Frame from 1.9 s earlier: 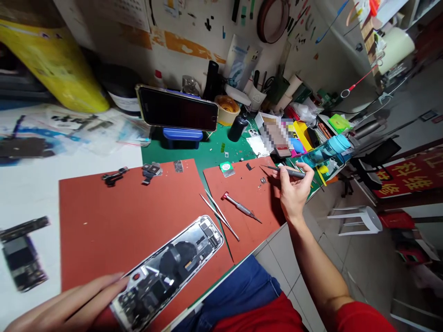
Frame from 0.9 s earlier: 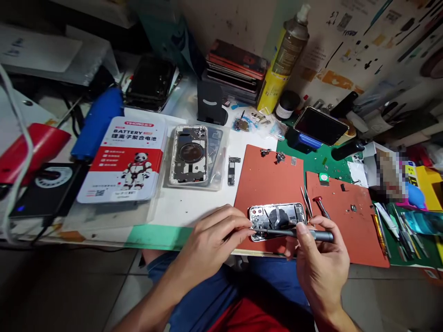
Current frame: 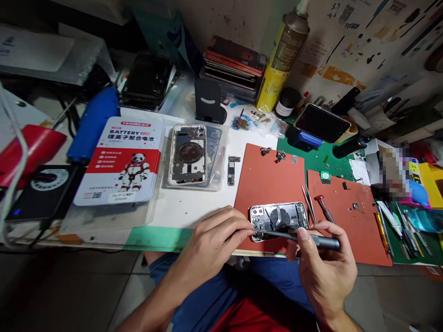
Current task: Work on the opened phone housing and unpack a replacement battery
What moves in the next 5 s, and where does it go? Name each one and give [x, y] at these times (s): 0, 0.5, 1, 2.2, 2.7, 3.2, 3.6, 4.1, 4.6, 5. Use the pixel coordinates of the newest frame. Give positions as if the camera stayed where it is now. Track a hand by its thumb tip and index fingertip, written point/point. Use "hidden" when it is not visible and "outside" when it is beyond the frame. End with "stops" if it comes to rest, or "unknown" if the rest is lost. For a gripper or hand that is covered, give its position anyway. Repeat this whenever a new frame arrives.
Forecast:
gray precision screwdriver: [305, 239] [304, 239] [305, 239] [311, 254] [288, 257] [288, 258] [287, 258] [279, 257] [278, 254] [286, 254]
left hand: [249, 228]/[254, 233] [247, 230]/[253, 234] [246, 229]/[253, 233] [260, 239]/[261, 213] [255, 237]/[257, 217] [258, 237]/[256, 217] [259, 238]/[256, 217] [261, 237]/[256, 217] [260, 237]/[256, 217] [255, 235]/[258, 214]
right hand: [300, 229]/[316, 229] [298, 230]/[314, 230] [299, 230]/[315, 230] [296, 248]/[323, 251] [277, 247]/[288, 258] [277, 247]/[286, 256] [275, 247]/[285, 255] [269, 247]/[275, 265] [274, 253]/[276, 263] [281, 250]/[281, 249]

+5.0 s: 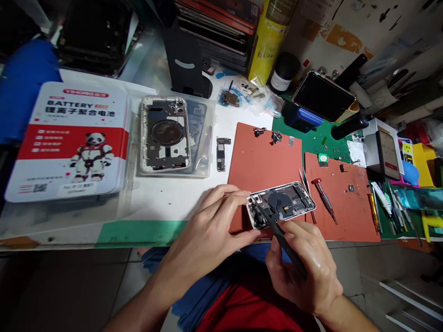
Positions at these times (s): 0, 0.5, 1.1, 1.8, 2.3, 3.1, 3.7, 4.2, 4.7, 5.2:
gray precision screwdriver: [284, 243] [283, 241] [286, 240] [279, 243] [280, 243] [281, 242] [282, 242] [285, 239] [290, 239] [307, 235]
left hand: [250, 223]/[252, 201] [249, 221]/[256, 199] [258, 224]/[257, 201] [256, 225]/[257, 200] [256, 225]/[259, 201] [254, 225]/[251, 201] [254, 224]/[251, 200] [253, 223]/[251, 197] [251, 223]/[251, 197] [260, 225]/[257, 202]
right hand: [278, 238]/[279, 239] [276, 236]/[281, 235] [276, 239]/[288, 233] [276, 241]/[274, 246] [274, 246]/[279, 245] [276, 243]/[278, 242] [276, 239]/[280, 241] [274, 235]/[285, 232] [276, 236]/[294, 232] [292, 231]/[317, 224]

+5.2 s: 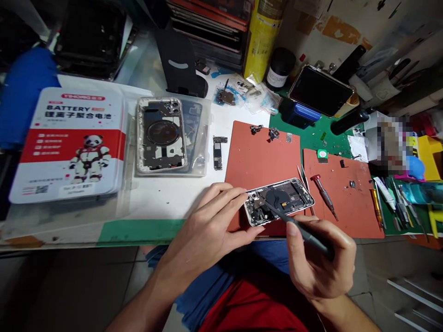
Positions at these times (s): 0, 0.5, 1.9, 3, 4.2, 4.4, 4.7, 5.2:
gray precision screwdriver: [303, 231] [306, 229] [306, 223] [295, 221] [289, 245] [286, 244] stops
left hand: [257, 223]/[253, 199] [258, 223]/[257, 198] [255, 228]/[253, 200] [240, 216]/[247, 220] [254, 223]/[256, 200] stops
right hand: [290, 227]/[313, 219] [292, 226]/[316, 218] [302, 221]/[316, 217] [296, 217]/[305, 211] [275, 240]/[286, 246] [272, 237]/[280, 246] [271, 238]/[280, 245] [272, 236]/[280, 242]

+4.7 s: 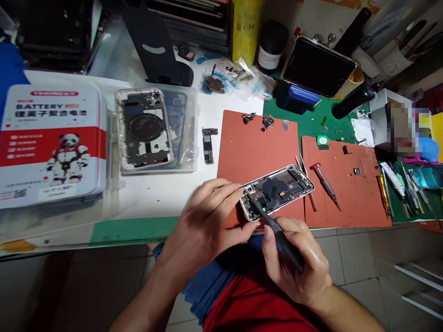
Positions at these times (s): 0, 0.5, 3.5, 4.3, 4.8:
gray precision screwdriver: [280, 236] [280, 235] [408, 181] [418, 171] [308, 210]
opened silver phone housing: [276, 192] [276, 192] hidden [260, 193] [272, 193]
right hand: [267, 232]/[274, 240] [267, 230]/[274, 237] [408, 175]/[424, 178] [417, 164]/[440, 169] [304, 199]/[316, 197]

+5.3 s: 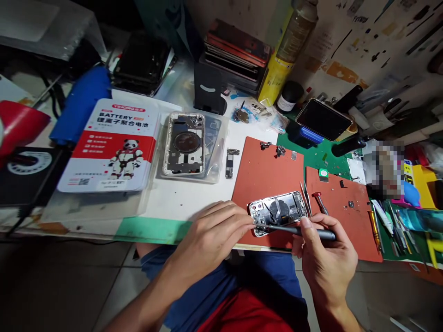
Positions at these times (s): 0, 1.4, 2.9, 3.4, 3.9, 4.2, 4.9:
gray precision screwdriver: [305, 232] [298, 230] [313, 254] [292, 252] [287, 251] stops
right hand: [301, 221]/[309, 222] [291, 234]/[303, 220] [305, 259]/[327, 254] [280, 252]/[304, 250] [275, 251]/[298, 249] [274, 250]/[297, 247] [275, 249]/[289, 248]

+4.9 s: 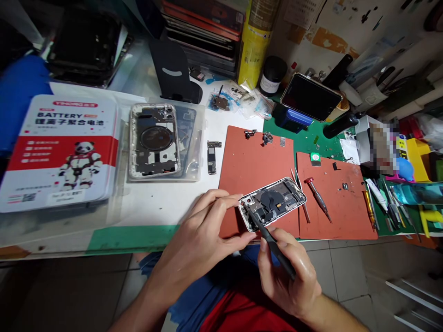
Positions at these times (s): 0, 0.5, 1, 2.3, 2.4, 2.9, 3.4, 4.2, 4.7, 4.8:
right hand: [266, 243]/[277, 244] [264, 245]/[268, 245] [264, 250]/[267, 244] [266, 247]/[267, 241] [266, 245]/[268, 240] [265, 243]/[266, 238] [264, 239]/[264, 240] [271, 237]/[273, 241] [269, 236]/[277, 235] [268, 237]/[276, 235]

